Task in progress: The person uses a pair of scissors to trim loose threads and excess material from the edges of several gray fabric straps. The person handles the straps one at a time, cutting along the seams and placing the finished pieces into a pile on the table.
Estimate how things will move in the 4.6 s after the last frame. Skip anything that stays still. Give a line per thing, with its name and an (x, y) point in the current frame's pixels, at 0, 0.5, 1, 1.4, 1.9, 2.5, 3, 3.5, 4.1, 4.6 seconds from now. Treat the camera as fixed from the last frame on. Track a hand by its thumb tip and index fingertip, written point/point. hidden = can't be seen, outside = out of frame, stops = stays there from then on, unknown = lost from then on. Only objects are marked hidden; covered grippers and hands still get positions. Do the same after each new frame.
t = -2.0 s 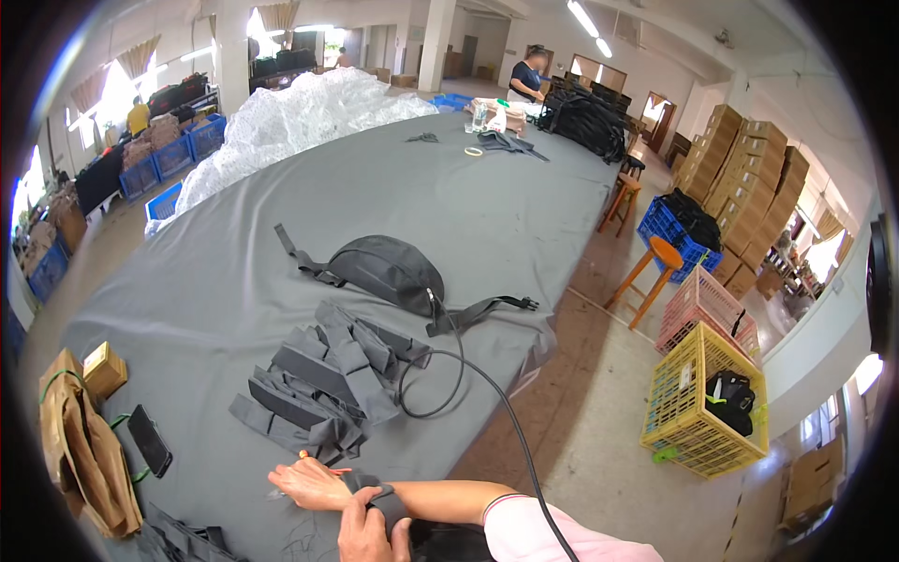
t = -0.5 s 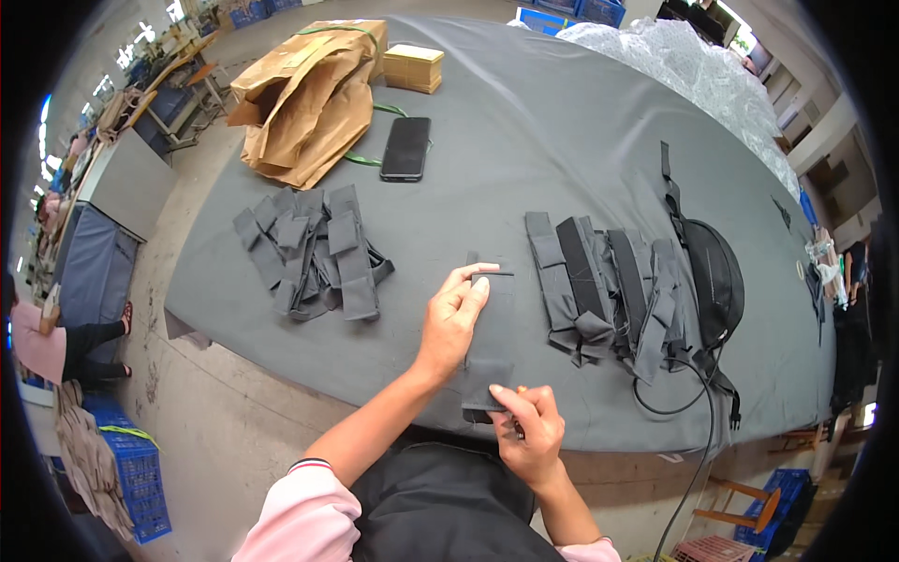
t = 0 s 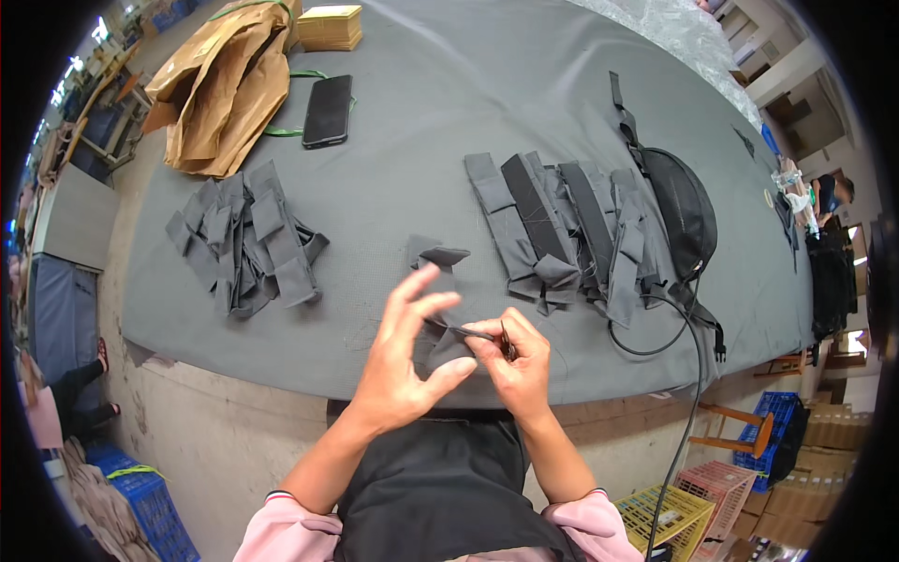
black thread snips with orange cord: (507, 346) (503, 348) (484, 349) (478, 350) (492, 359) (495, 364) (457, 345) hidden hidden hidden
gray fabric strap: (440, 309) (442, 315) (440, 315) (438, 316) (438, 327) (436, 325) (425, 332) (439, 326) (453, 336) (459, 332)
left hand: (468, 357)/(453, 304) (449, 331)/(443, 334) (457, 343)/(452, 338) (458, 346)/(449, 343) (437, 339)/(423, 342) (429, 341)/(415, 348) (409, 316)/(424, 323) (434, 324)/(439, 315) (455, 330)/(441, 341) (462, 328)/(449, 334)
right hand: (471, 339)/(472, 328) (494, 353)/(505, 325) (479, 356)/(484, 329) (476, 358)/(478, 334) (490, 365)/(496, 343) (485, 365)/(489, 344) (446, 331)/(456, 329) (449, 312)/(447, 312) (458, 354)/(458, 354) (297, 509)/(217, 501)

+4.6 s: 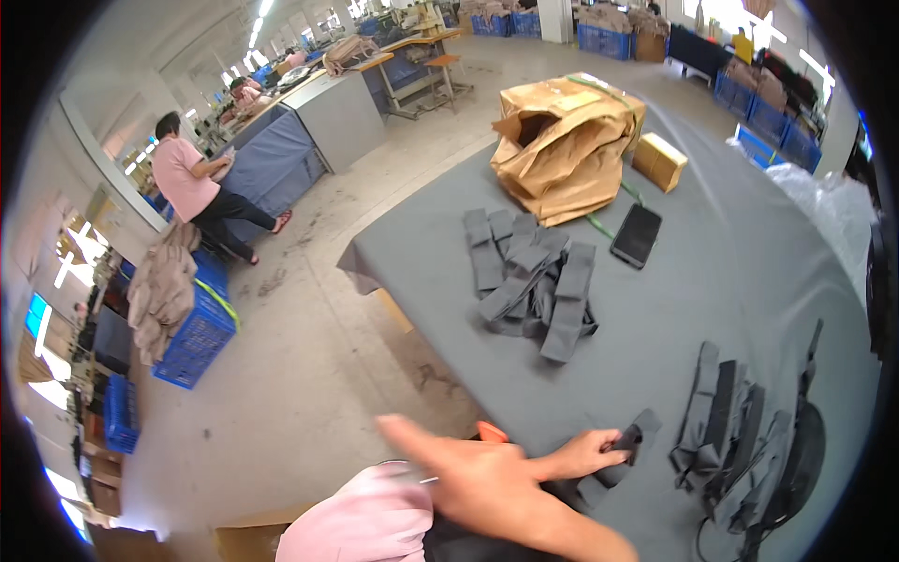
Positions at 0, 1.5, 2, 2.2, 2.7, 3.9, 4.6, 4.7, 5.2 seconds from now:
left hand: (628, 455)/(613, 454) (635, 433)/(630, 437) (627, 438)/(625, 437) (626, 439)/(624, 439) (631, 437)/(623, 443) (634, 445)/(613, 447) (632, 454)/(631, 452) stops
right hand: (439, 480)/(394, 424) (626, 492)/(645, 476) (623, 494)/(641, 480) (623, 497)/(640, 486) (623, 496)/(639, 481) (619, 491)/(632, 477) (618, 494)/(632, 487) (617, 495)/(632, 487) (623, 493)/(642, 484)

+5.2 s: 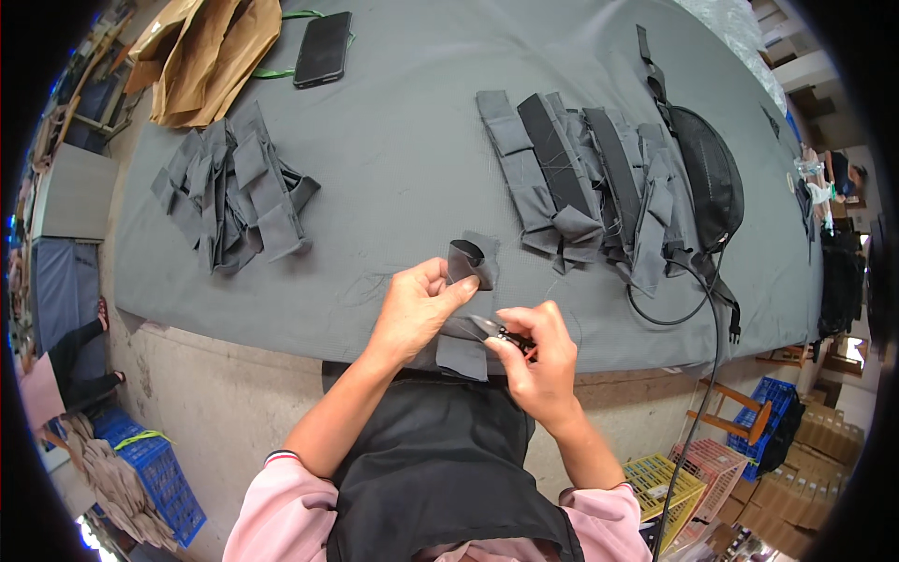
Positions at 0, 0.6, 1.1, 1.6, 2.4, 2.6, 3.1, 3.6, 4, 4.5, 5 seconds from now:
black thread snips with orange cord: (504, 336) (510, 284) (505, 284) (504, 266) (508, 279) (493, 280) (496, 294) (497, 292) (486, 331) (416, 365) (420, 363)
gray fabric strap: (468, 305) (457, 307) (459, 296) (458, 292) (453, 310) (439, 308) (437, 316) (444, 308) (405, 265) (420, 270) (426, 276)
left hand: (473, 280)/(470, 284) (387, 295)/(431, 327) (474, 325)/(460, 267) (454, 270)/(460, 254) (447, 256)/(453, 251) (429, 252)/(449, 257) (418, 264)/(447, 269) (434, 271)/(436, 255) (397, 223)/(392, 208) (423, 232)/(404, 215) (431, 238)/(401, 213)
right hand: (493, 338)/(507, 316) (496, 276)/(482, 283) (466, 290)/(480, 259) (473, 267)/(478, 253) (479, 281)/(480, 277) (468, 281)/(474, 279) (466, 298)/(480, 280) (467, 297)/(479, 280) (446, 329)/(463, 303) (426, 371)/(422, 351) (433, 372)/(429, 351)

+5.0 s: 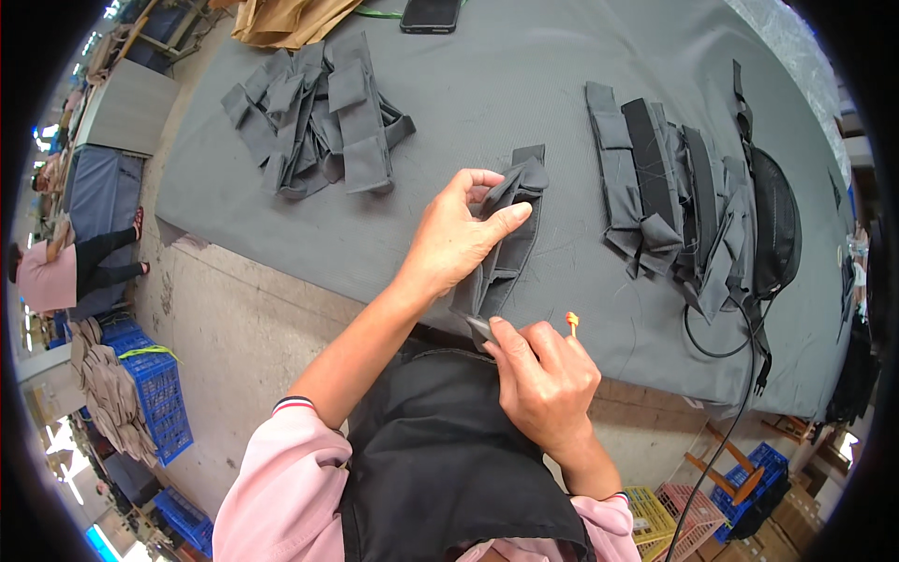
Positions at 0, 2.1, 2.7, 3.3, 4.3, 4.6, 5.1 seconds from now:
black thread snips with orange cord: (486, 333) (617, 275) (597, 282) (593, 269) (596, 298) (567, 305) (567, 303)
gray fabric strap: (504, 247) hidden hidden hidden (301, 93) stops
gray fabric strap: (615, 160) (584, 198) (561, 247) (562, 251) (524, 296) (523, 309) (523, 313)
left hand: (520, 210)/(491, 179) (559, 207)/(549, 171) (552, 260)/(540, 207) (578, 317)/(571, 226) (530, 231)/(532, 268) (541, 239)/(537, 276) (542, 243)/(536, 279)
right hand: (495, 345)/(499, 322) (593, 264)/(616, 217) (573, 261)/(579, 247) (568, 271)/(567, 230) (570, 299)/(604, 265) (570, 315)/(579, 287) (567, 319)/(579, 293)

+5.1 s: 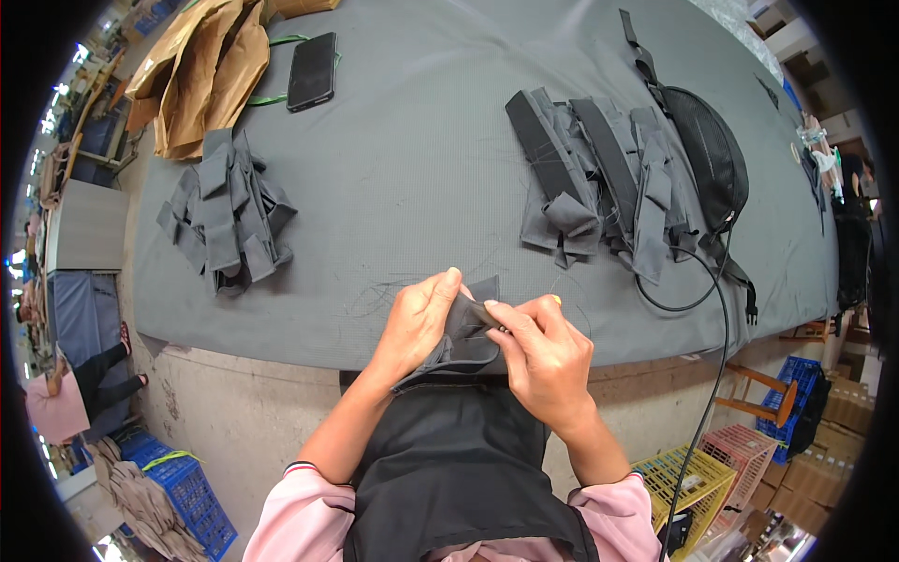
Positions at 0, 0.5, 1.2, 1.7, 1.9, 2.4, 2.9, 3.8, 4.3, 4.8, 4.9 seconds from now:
black thread snips with orange cord: (490, 318) (480, 341) (464, 357) (461, 363) (460, 366) hidden hidden hidden (498, 371) (504, 331) (507, 334)
gray fabric strap: (462, 337) (440, 363) (435, 374) (434, 379) (434, 381) (433, 382) (430, 384) (433, 392) (459, 344) (463, 320) (461, 308)
left hand: (455, 269)/(466, 302) (470, 291)/(467, 331) (476, 309)/(472, 343) (480, 310)/(476, 348) (480, 319)/(482, 346) (480, 316)/(488, 343) (478, 334)/(484, 350) (482, 346)/(490, 351) (463, 309)/(466, 308) (473, 357)/(463, 312) (471, 356)/(452, 300)
right hand: (498, 332)/(497, 306) (503, 344)/(492, 329) (503, 356)/(481, 348) (493, 364)/(481, 352) (492, 366)/(486, 356) (494, 363)/(491, 360) (488, 370)/(482, 366) (490, 379)/(481, 373) (477, 376)/(475, 349) (478, 330)/(483, 327) (485, 338)/(484, 315)

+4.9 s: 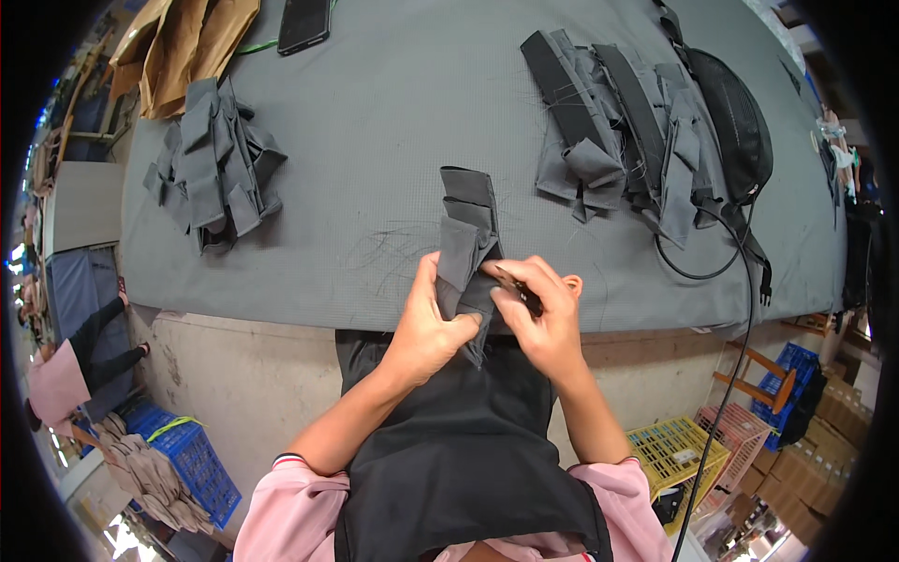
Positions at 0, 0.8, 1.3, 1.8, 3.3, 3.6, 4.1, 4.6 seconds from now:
black thread snips with orange cord: (520, 292) (489, 302) (482, 248) (489, 313) (467, 343) (483, 307) (481, 308) (507, 310)
gray fabric strap: (468, 261) (454, 233) (436, 234) (439, 234) (436, 235) (441, 233) (447, 236) (441, 242)
left hand: (479, 316)/(458, 252) (470, 290)/(441, 230) (455, 249)/(459, 212) (420, 227)/(459, 197) (403, 218)/(464, 212) (409, 225)/(473, 221) (413, 225)/(469, 222) (403, 227)/(453, 222)
right hand: (495, 296)/(495, 270) (508, 315)/(500, 288) (478, 267)/(484, 240) (480, 321)/(490, 296) (477, 350)/(478, 331) (478, 314)/(484, 291) (484, 313)/(487, 296) (502, 315)/(513, 295)

